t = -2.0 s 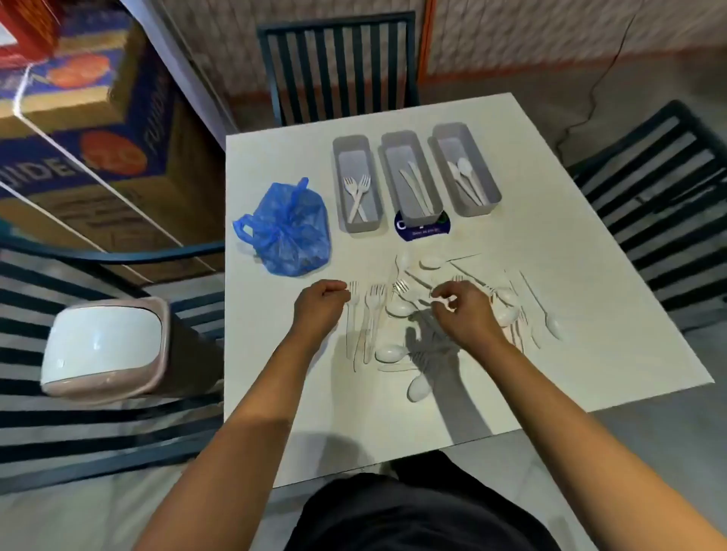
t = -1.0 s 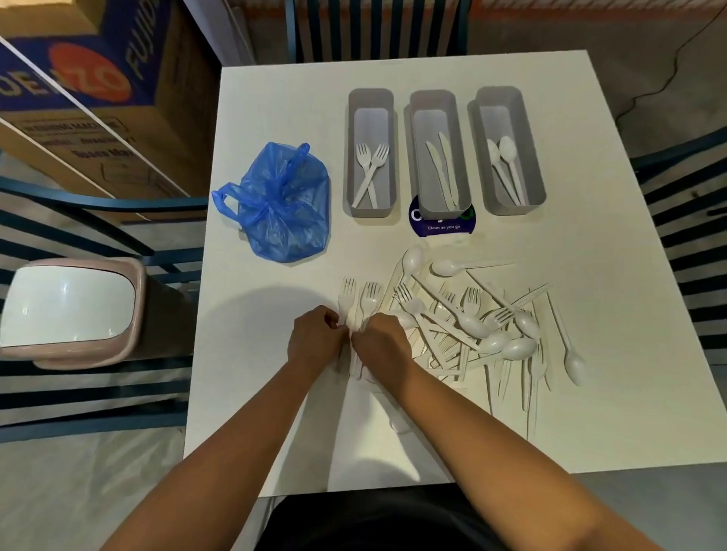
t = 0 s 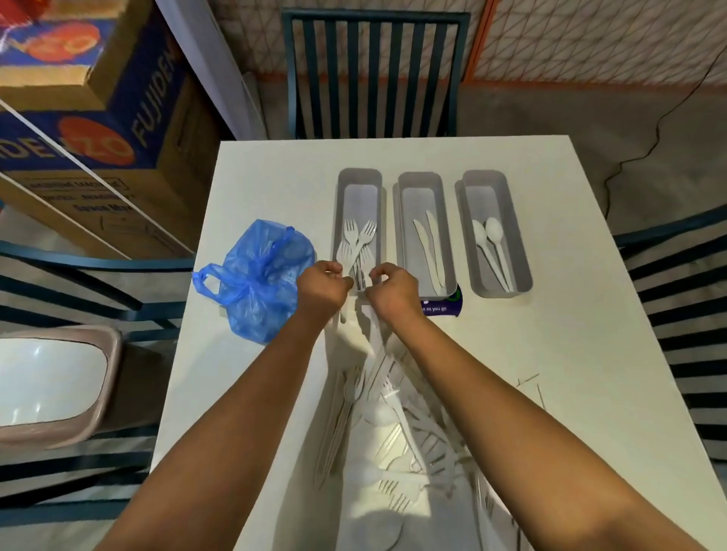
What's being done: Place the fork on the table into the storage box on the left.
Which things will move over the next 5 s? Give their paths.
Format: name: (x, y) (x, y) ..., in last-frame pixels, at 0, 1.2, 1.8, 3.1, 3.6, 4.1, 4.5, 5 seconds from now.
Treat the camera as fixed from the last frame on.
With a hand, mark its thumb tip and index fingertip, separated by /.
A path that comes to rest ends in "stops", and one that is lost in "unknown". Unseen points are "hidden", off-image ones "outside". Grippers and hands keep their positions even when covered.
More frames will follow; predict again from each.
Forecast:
white plastic fork: (343, 273) (351, 256) (351, 256) hidden hidden hidden hidden hidden
white plastic fork: (368, 275) (363, 261) (363, 261) hidden hidden hidden hidden hidden
white plastic fork: (346, 407) (346, 407) (346, 400) (343, 253) (346, 242) hidden hidden hidden
white plastic fork: (404, 423) (404, 423) (391, 413) (367, 251) (362, 239) hidden hidden hidden
white plastic spoon: (403, 363) (403, 363) (403, 363) (403, 363) (403, 363) (403, 363) (399, 361) (382, 345)
left hand: (345, 279)/(341, 268) (334, 404)/(337, 400) (350, 414)/(336, 407) (334, 267)/(343, 256) (347, 241)/(340, 237) (351, 339)/(351, 334) (393, 367)/(381, 364) (385, 394)/(375, 386)
right hand: (373, 290)/(366, 277) (392, 415)/(399, 406) (401, 423)/(401, 403) (373, 265)/(368, 265) (372, 241)/(369, 235) (435, 360)/(422, 355) (433, 395)/(434, 394) (440, 385)/(432, 388)

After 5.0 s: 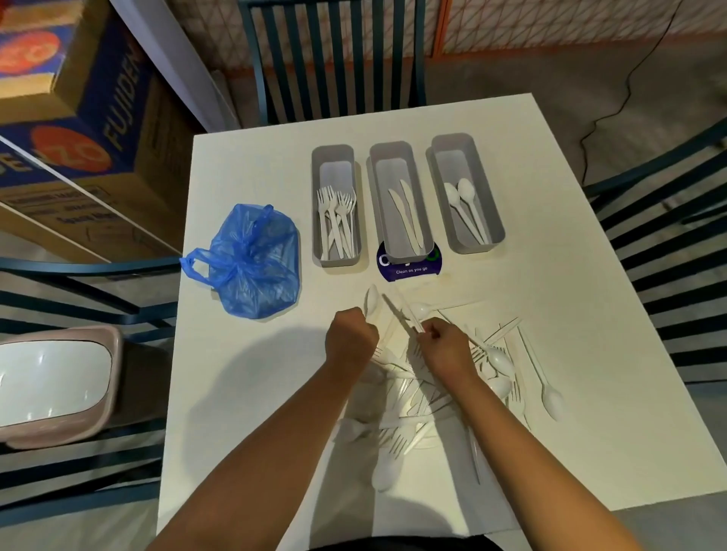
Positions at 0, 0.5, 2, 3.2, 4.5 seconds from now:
white plastic spoon: (370, 309) (350, 297) (415, 232) (463, 208) (463, 208)
white plastic spoon: (409, 315) (411, 307) (450, 226) (473, 206) (473, 206)
white plastic spoon: (438, 309) hidden hidden hidden (502, 289)
left hand: (377, 353)/(367, 346) (350, 305)/(354, 310) (412, 245)/(429, 244) (430, 245)/(437, 244) (450, 343)/(460, 340)
right hand: (426, 335)/(418, 339) (410, 319)/(406, 311) (456, 263)/(450, 271) (491, 256)/(480, 255) (530, 325)/(518, 312)

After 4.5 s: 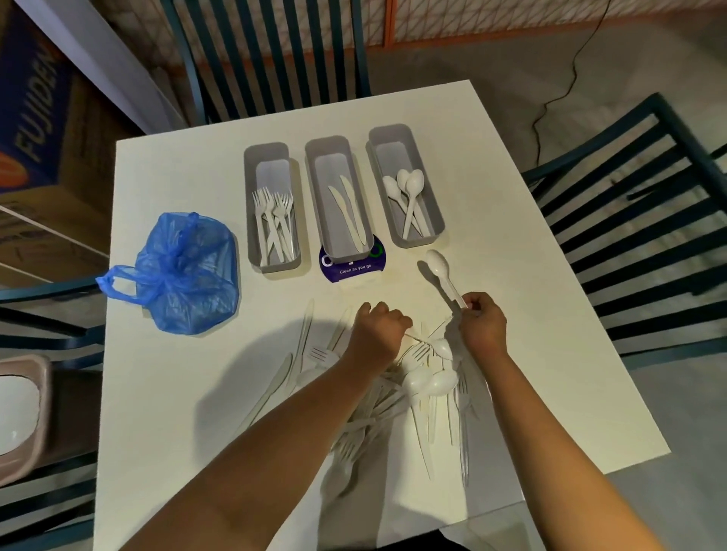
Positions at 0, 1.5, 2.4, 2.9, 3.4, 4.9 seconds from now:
white plastic spoon: (446, 281) (410, 204) (413, 197) stops
white plastic spoon: (427, 342) (398, 187) (401, 197) stops
white plastic fork: hidden hidden hidden hidden (386, 349) (334, 315)
white plastic fork: hidden hidden hidden hidden (408, 367) (420, 336)
left hand: (395, 341)/(405, 337) (393, 199)/(401, 192) (380, 231)/(385, 232) (372, 335)/(380, 333) (403, 382)/(384, 364) (340, 324)/(356, 322)
right hand: (472, 315)/(461, 303) (428, 189)/(429, 183) (441, 265)/(464, 240) (432, 315)/(425, 306) (430, 351)/(412, 333) (432, 313)/(419, 324)

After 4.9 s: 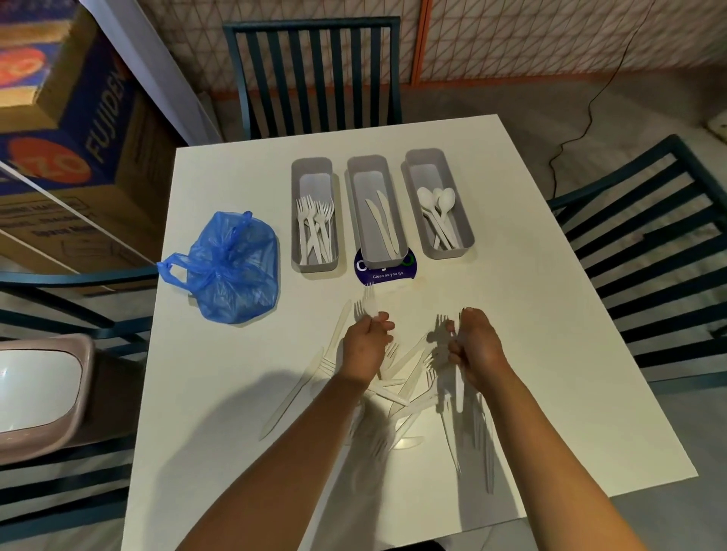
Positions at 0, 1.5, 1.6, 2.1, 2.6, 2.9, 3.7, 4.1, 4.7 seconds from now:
white plastic fork: (370, 312) (290, 229) (292, 225) (302, 213) hidden hidden hidden hidden hidden
white plastic fork: (453, 335) (307, 213) (311, 221) hidden hidden hidden hidden hidden hidden
white plastic knife: (291, 396) (291, 396) (291, 396) (291, 396) (291, 396) (291, 396) (297, 349) (331, 291) (357, 238)
white plastic knife: hidden hidden hidden hidden hidden hidden (371, 335) (390, 266) (386, 217)
left hand: (376, 321)/(390, 321) (282, 246)/(285, 234) (284, 244)/(287, 230) (308, 224)/(311, 212) (323, 308)/(327, 308) (301, 358)/(302, 351) (291, 353)/(289, 350) (336, 306)/(336, 296) (357, 251)/(356, 239)
right hand: (464, 315)/(452, 324) (307, 213)/(302, 193) (312, 216)/(307, 202) (376, 319)/(375, 297) (376, 321)/(369, 310) (373, 350)/(366, 342) (401, 327)/(393, 318) (399, 298)/(393, 291) (386, 212)/(395, 201)

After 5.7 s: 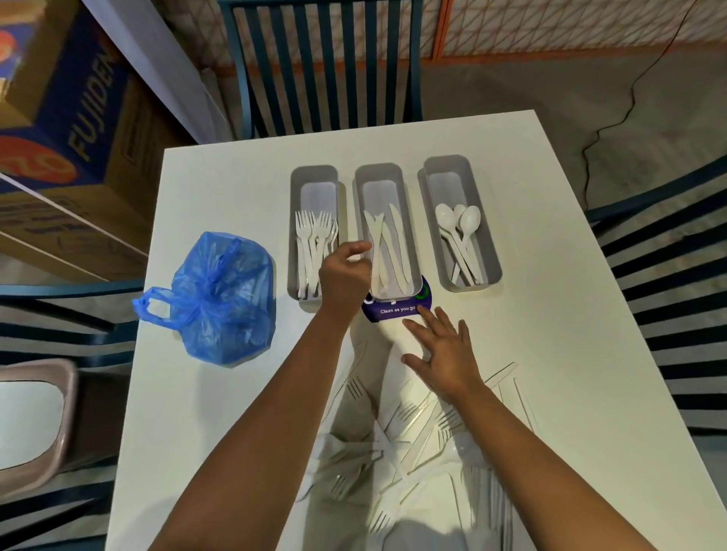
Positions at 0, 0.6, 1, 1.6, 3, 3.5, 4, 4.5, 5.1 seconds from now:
white plastic knife: (346, 365) (346, 365) (345, 374) (336, 365) (319, 280) (370, 259) (382, 250) (374, 257) hidden
white plastic fork: (376, 426) (376, 426) (366, 420) (369, 413) (369, 291) hidden hidden hidden hidden
left hand: (361, 260)/(366, 249) (328, 377)/(329, 373) (323, 400)/(318, 387) (312, 396)/(311, 390) (311, 308)/(315, 297) (363, 275)/(367, 270) (385, 266)/(387, 255) (357, 314)/(359, 309) (308, 443)/(310, 437)
right hand: (401, 351)/(406, 315) (389, 385)/(387, 375) (371, 440)/(375, 438) (381, 433)/(382, 438) (360, 294)/(364, 273) (403, 349)/(441, 313) (397, 354)/(438, 309) (400, 355)/(437, 311) (378, 428)/(376, 427)

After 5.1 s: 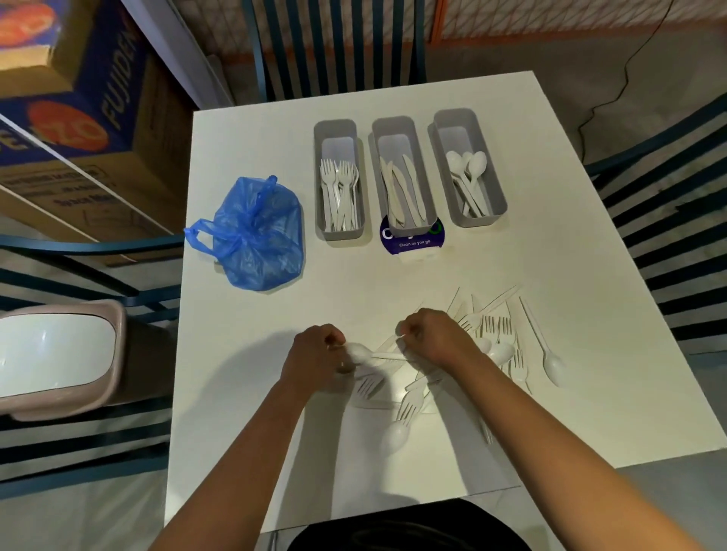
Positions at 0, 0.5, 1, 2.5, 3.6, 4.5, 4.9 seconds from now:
white plastic spoon: (361, 371) (351, 378) (341, 353) (435, 199) (480, 169) (481, 177) (481, 177)
white plastic spoon: (376, 356) (372, 359) (373, 360) (479, 197) hidden hidden hidden
left hand: (341, 349)/(342, 346) (334, 394)/(340, 370) (341, 359)/(337, 339) (441, 221)/(435, 222) (481, 163)/(481, 184) (397, 311)/(397, 311) (390, 325)/(386, 325)
right hand: (403, 333)/(400, 336) (399, 355)/(394, 351) (399, 359)/(393, 355) (484, 227)/(484, 220) (479, 260)/(515, 225) (459, 303)/(442, 296) (470, 312)/(458, 310)

